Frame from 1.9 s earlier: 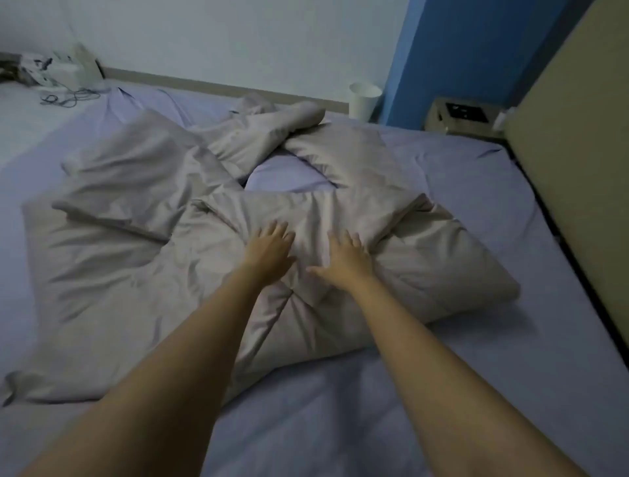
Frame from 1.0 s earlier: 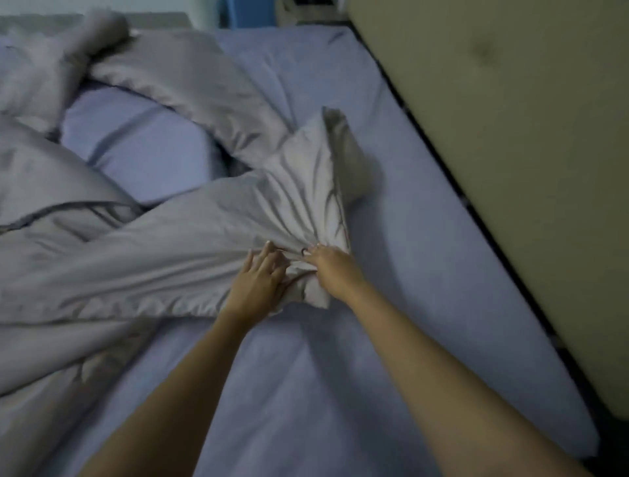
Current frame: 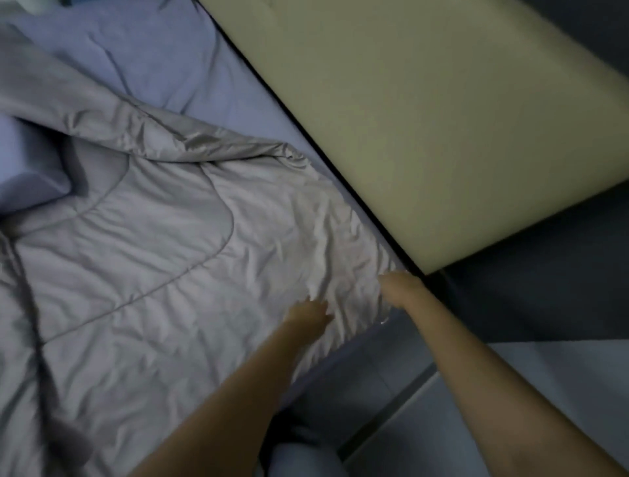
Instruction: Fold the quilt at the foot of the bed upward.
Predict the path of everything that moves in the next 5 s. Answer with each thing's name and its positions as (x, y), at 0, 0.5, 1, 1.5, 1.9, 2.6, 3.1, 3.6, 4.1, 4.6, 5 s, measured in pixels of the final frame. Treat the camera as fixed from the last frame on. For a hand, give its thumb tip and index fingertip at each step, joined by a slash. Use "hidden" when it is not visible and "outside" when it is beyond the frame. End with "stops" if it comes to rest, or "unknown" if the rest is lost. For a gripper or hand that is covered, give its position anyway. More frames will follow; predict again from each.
grey-beige quilt: (167, 261) (99, 232) (99, 232) (99, 232) (99, 232) (99, 232) (99, 232) (99, 232) (99, 232) (99, 232) (37, 216)
left hand: (330, 311)/(323, 298) (137, 373)/(131, 353) outside outside outside outside outside unknown
right hand: (386, 286)/(384, 282) (194, 347)/(214, 327) outside/(15, 445) outside outside outside outside unknown

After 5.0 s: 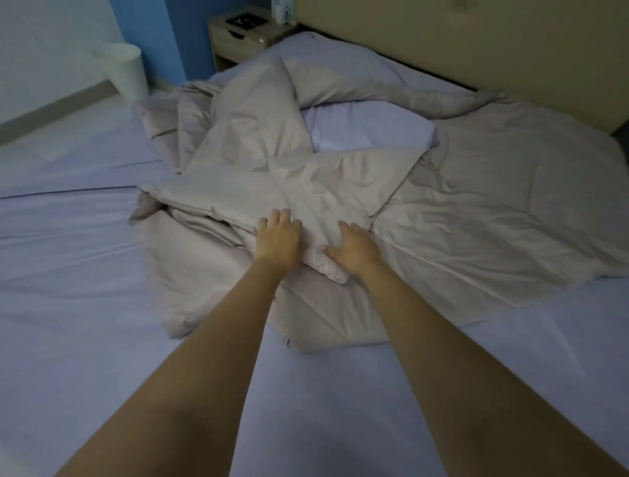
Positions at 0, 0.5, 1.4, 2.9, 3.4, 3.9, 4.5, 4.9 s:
grey-beige quilt: (359, 197) (341, 204) outside hidden (406, 274) stops
left hand: (301, 240)/(295, 226) (306, 285)/(302, 271) outside unknown
right hand: (320, 245)/(341, 222) (338, 289)/(330, 280) outside unknown

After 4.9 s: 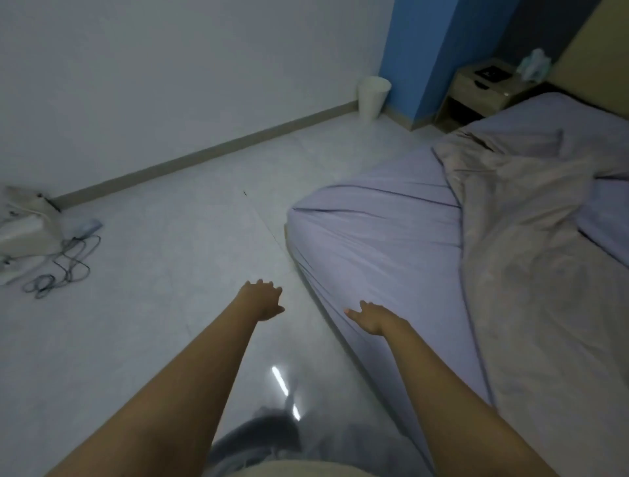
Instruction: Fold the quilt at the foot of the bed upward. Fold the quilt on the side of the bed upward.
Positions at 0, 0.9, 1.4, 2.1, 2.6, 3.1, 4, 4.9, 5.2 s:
grey-beige quilt: (545, 275) (545, 275) (545, 275) (545, 275) (545, 275) (545, 275) (560, 226) (490, 187) (455, 189)
left hand: (282, 304)/(277, 284) (216, 153)/(212, 149) (244, 99)/(246, 99) (347, 74)/(353, 78) (421, 100)/(430, 108) (470, 144)/(472, 153) (457, 171)/(458, 182) (359, 155)/(359, 163) (312, 168)/(315, 175)
right hand: (343, 308)/(365, 299) (260, 140)/(279, 150) (279, 107)/(296, 121) (371, 93)/(378, 112) (429, 113)/(427, 134) (470, 148)/(469, 165) (456, 178)/(451, 188) (357, 164)/(352, 175) (312, 178)/(310, 188)

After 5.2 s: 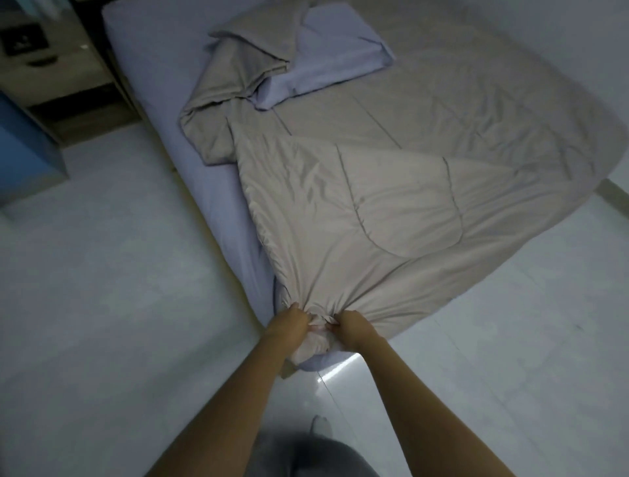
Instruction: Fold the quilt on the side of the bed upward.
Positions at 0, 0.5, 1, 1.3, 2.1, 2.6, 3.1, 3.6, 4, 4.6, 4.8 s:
grey-beige quilt: (393, 148) (409, 212) (446, 231) (381, 154) (381, 154) (381, 154) (381, 154) (381, 154) (381, 154) (381, 154) outside
left hand: (313, 322)/(309, 320) (353, 422)/(346, 416) (385, 455)/(374, 446) (373, 449)/(359, 434) (122, 349)/(122, 330) (70, 201)/(73, 191) (43, 91)/(53, 91) (88, 42)/(98, 45) (106, 21)/(115, 26) (187, 15)/(197, 20) (228, 20)/(237, 14)
right hand: (331, 323)/(337, 327) (374, 417)/(384, 416) (430, 454)/(426, 430) (422, 438)/(422, 414) (199, 331)/(230, 310) (145, 184)/(178, 185) (117, 98)/(149, 108) (128, 58)/(153, 76) (137, 26)/(162, 43) (198, 9)/(215, 18) (231, 16)/(254, 6)

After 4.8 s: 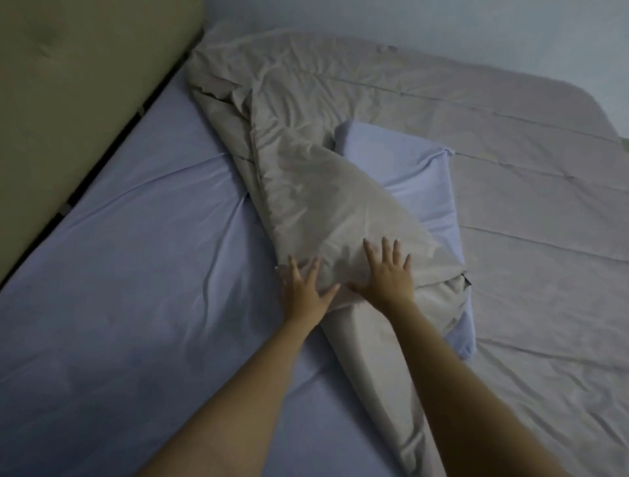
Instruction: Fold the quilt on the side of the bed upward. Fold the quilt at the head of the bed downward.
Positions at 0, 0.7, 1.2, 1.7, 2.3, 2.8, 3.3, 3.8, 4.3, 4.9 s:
grey-beige quilt: (472, 226) (355, 273) (131, 263) (459, 248) stops
left hand: (337, 287)/(318, 258) (240, 291)/(233, 279) outside outside/(6, 422) outside outside outside outside outside outside
right hand: (347, 281)/(368, 239) (261, 305)/(266, 291) outside (96, 452)/(152, 424) outside outside outside outside outside outside

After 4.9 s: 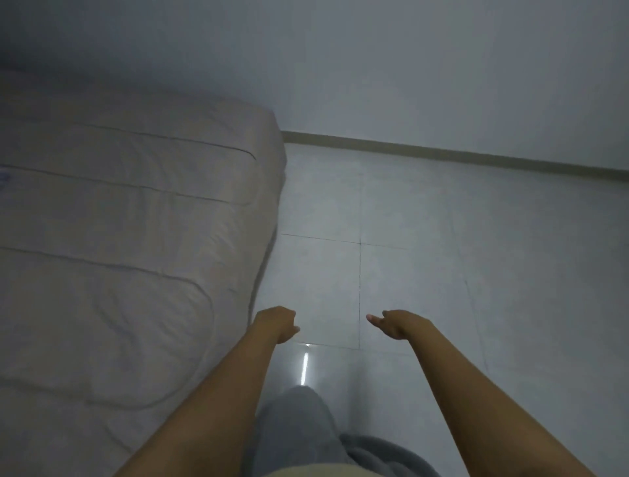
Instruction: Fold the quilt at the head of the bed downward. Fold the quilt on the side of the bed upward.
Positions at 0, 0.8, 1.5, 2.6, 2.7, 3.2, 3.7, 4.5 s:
left hand: (299, 325)/(291, 309) (319, 137)/(310, 139) (285, 66)/(277, 73) (186, 49)/(182, 61) (172, 48)/(167, 59) (119, 46)/(116, 59) (45, 41)/(40, 53) outside
right hand: (366, 315)/(386, 314) (356, 117)/(367, 127) (308, 40)/(315, 47) (183, 23)/(182, 31) (167, 23)/(167, 31) (102, 34)/(101, 44) (18, 23)/(19, 33) outside

